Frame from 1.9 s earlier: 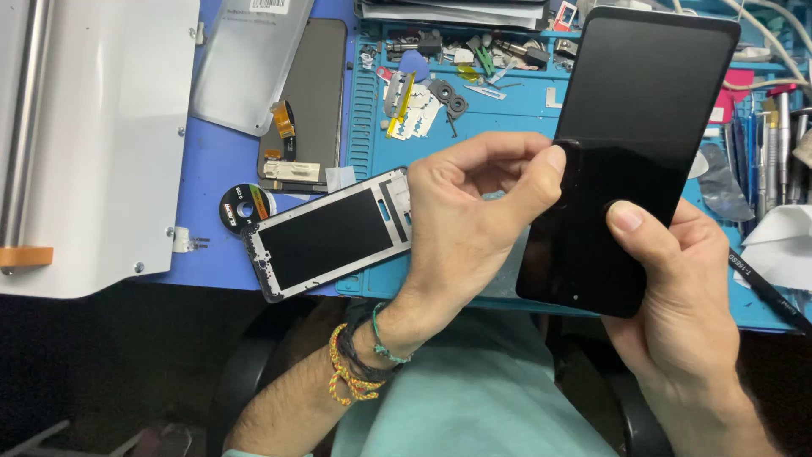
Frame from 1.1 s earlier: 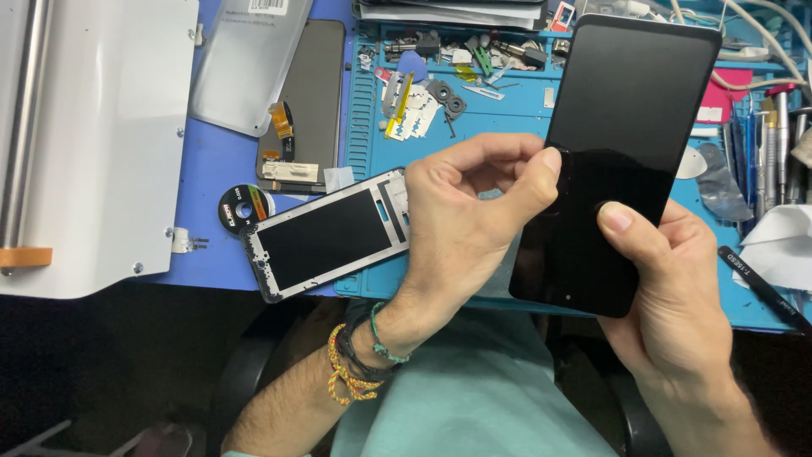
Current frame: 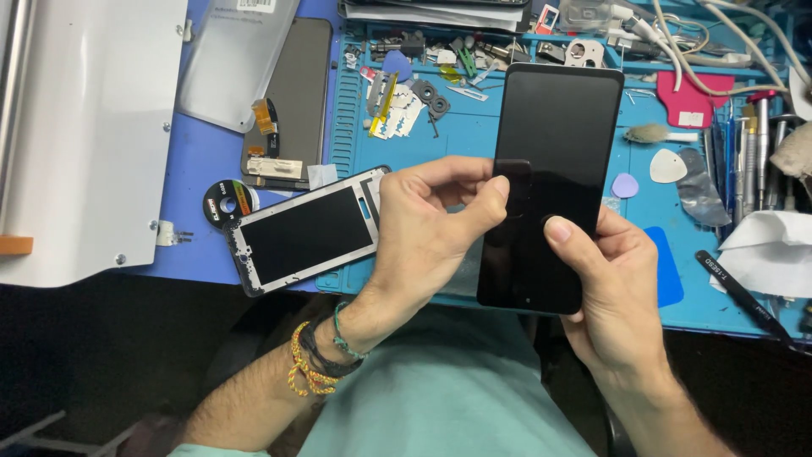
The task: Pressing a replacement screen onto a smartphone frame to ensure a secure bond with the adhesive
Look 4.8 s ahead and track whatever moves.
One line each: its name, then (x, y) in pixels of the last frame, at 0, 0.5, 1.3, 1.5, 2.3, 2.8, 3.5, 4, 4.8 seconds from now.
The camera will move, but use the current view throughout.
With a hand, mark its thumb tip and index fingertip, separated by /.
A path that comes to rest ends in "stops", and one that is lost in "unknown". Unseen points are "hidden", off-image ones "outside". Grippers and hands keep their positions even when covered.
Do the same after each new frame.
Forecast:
black-screen smartphone: (549, 189) (556, 187) (556, 184) (534, 231) (566, 203) (576, 198) (590, 202) stops
left hand: (505, 182)/(509, 178) (516, 179)/(523, 170) (524, 171)/(530, 166) (511, 216)/(514, 215) (538, 209)/(534, 212) (545, 234)/(541, 231) (558, 244)/(550, 242) (557, 243)/(550, 245) (551, 240)/(544, 244)
right hand: (552, 222)/(547, 216) (559, 217)/(552, 217) (555, 215)/(550, 215) (537, 258)/(530, 251) (566, 232)/(555, 216) (572, 212)/(559, 210) (567, 199)/(555, 185) (576, 194)/(568, 191) (589, 190)/(578, 178)

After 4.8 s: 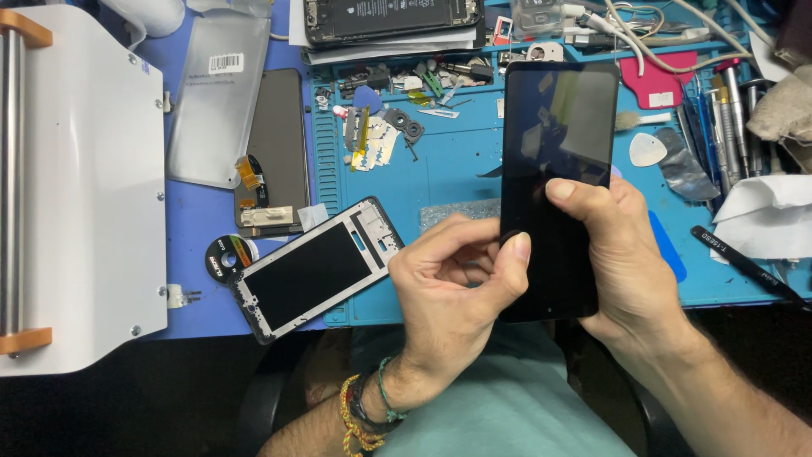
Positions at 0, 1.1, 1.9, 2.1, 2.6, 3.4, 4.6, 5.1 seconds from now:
black-screen smartphone: (556, 193) (542, 188) (541, 190) (539, 190) (535, 191) (539, 193) (547, 194) (547, 195)
left hand: (525, 239)/(519, 244) (512, 237)/(508, 241) (507, 238)/(505, 242) (506, 237)/(503, 241) (499, 238)/(499, 238) (499, 238)/(497, 244) (509, 240)/(507, 243) (510, 241)/(507, 245)
right hand: (554, 184)/(544, 174) (569, 183)/(560, 182) (578, 185)/(567, 189) (581, 183)/(574, 186) (587, 186)/(574, 188) (596, 186)/(599, 192) (597, 184)/(599, 184) (589, 185)/(574, 175)

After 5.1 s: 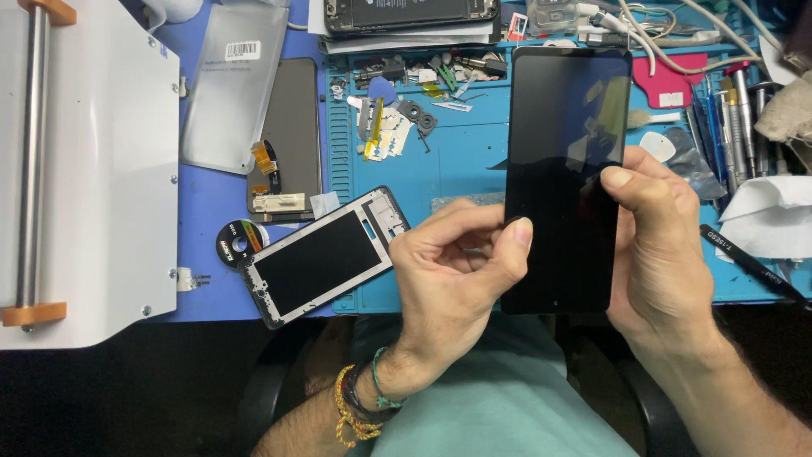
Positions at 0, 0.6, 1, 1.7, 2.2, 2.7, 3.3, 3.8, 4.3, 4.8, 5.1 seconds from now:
black-screen smartphone: (563, 183) (570, 188) (577, 193) (589, 199) (595, 203) (593, 205) (594, 207) (597, 212) (566, 180) (575, 183) (578, 179)
left hand: (526, 227)/(523, 231) (535, 233)/(532, 236) (541, 238)/(539, 239) (551, 244)/(550, 247) (558, 245)/(553, 250) (558, 247)/(552, 251) (558, 250)/(556, 253) (560, 258)/(555, 265) (530, 218)/(525, 229) (511, 178)/(522, 186) (516, 169)/(523, 177)
right hand: (605, 174)/(590, 165) (595, 173)/(581, 162) (590, 177)/(584, 181) (592, 183)/(574, 181) (587, 186)/(573, 180) (583, 190)/(576, 185) (572, 201)/(562, 192) (567, 207)/(550, 192) (569, 215)/(549, 191) (573, 215)/(555, 203) (571, 214)/(562, 201)

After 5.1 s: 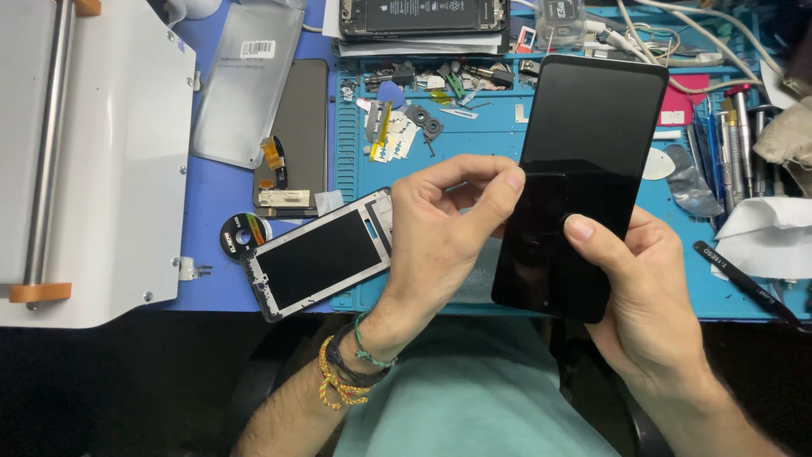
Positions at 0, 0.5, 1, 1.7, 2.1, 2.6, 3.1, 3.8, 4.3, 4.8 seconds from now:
black-screen smartphone: (579, 188) (573, 186) (567, 189) (569, 189) (563, 191) (560, 193) (562, 191) (554, 192) stops
left hand: (518, 175)/(525, 183) (516, 171)/(518, 164) (513, 171)/(514, 169) (512, 168)/(517, 161) (509, 170)/(509, 169) (503, 170)/(506, 176) (507, 167)/(509, 168) (500, 166)/(503, 172) (500, 166)/(507, 168) (499, 165)/(503, 174)
right hand: (570, 222)/(562, 209) (561, 222)/(555, 212) (556, 223)/(550, 215) (558, 223)/(557, 224) (558, 224)/(543, 215) (556, 226)/(550, 223) (557, 222)/(546, 215) (549, 226)/(543, 220) (553, 225)/(549, 227) (551, 228)/(543, 218)

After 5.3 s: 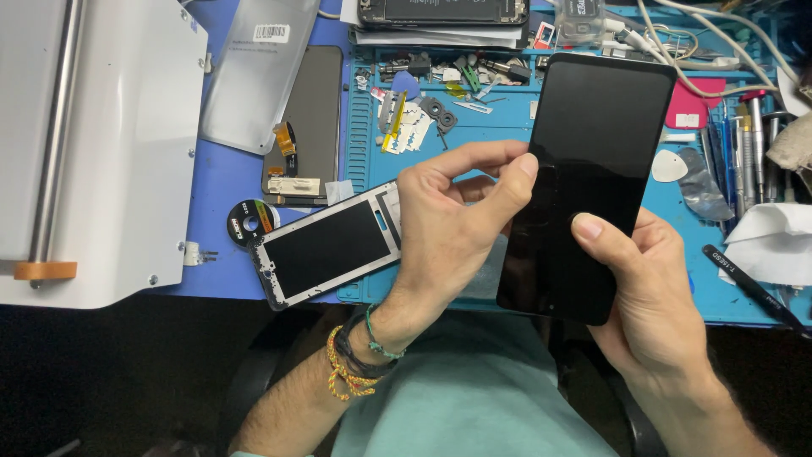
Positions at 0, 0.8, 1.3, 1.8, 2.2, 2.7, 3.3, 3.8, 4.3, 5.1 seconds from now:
black-screen smartphone: (585, 188) (575, 191) (572, 190) (573, 191) (571, 193) (579, 190) (577, 191) (574, 191) (567, 196) (588, 201)
left hand: (531, 161)/(535, 153) (537, 164)/(534, 170) (537, 165)/(537, 170) (545, 171)/(540, 188) (546, 170)/(544, 184) (546, 169)/(545, 172) (537, 165)/(538, 175) (546, 168)/(538, 181) (548, 179)/(552, 183) (564, 218)/(557, 228)
right hand: (577, 220)/(562, 205) (573, 223)/(553, 207) (572, 223)/(553, 204) (572, 223)/(554, 204) (569, 225)/(549, 211) (576, 221)/(562, 214) (574, 223)/(564, 215) (571, 222)/(556, 210) (564, 222)/(546, 216) (576, 197)/(562, 194)

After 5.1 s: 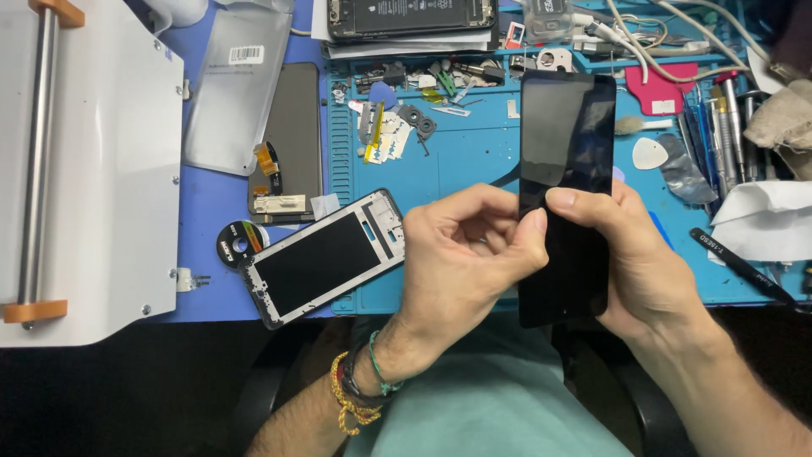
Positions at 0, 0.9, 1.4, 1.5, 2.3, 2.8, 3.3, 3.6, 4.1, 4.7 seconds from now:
black-screen smartphone: (566, 199) (575, 200) (576, 197) (575, 197) (574, 198) (568, 193) (562, 193) (565, 192) (563, 181) (559, 189)
left hand: (543, 218)/(537, 229) (548, 222)/(539, 233) (547, 220)/(538, 235) (546, 222)/(536, 234) (540, 220)/(536, 234) (534, 218)/(527, 233) (527, 215)/(519, 236) (529, 215)/(520, 230) (560, 226)/(552, 205) (564, 240)/(569, 226)
right hand: (554, 196)/(541, 194) (575, 186)/(567, 208) (587, 184)/(570, 192) (588, 183)/(576, 201) (598, 179)/(579, 183) (608, 175)/(586, 168) (610, 178)/(608, 191) (612, 176)/(603, 188) (612, 174)/(634, 211) (612, 175)/(622, 202)

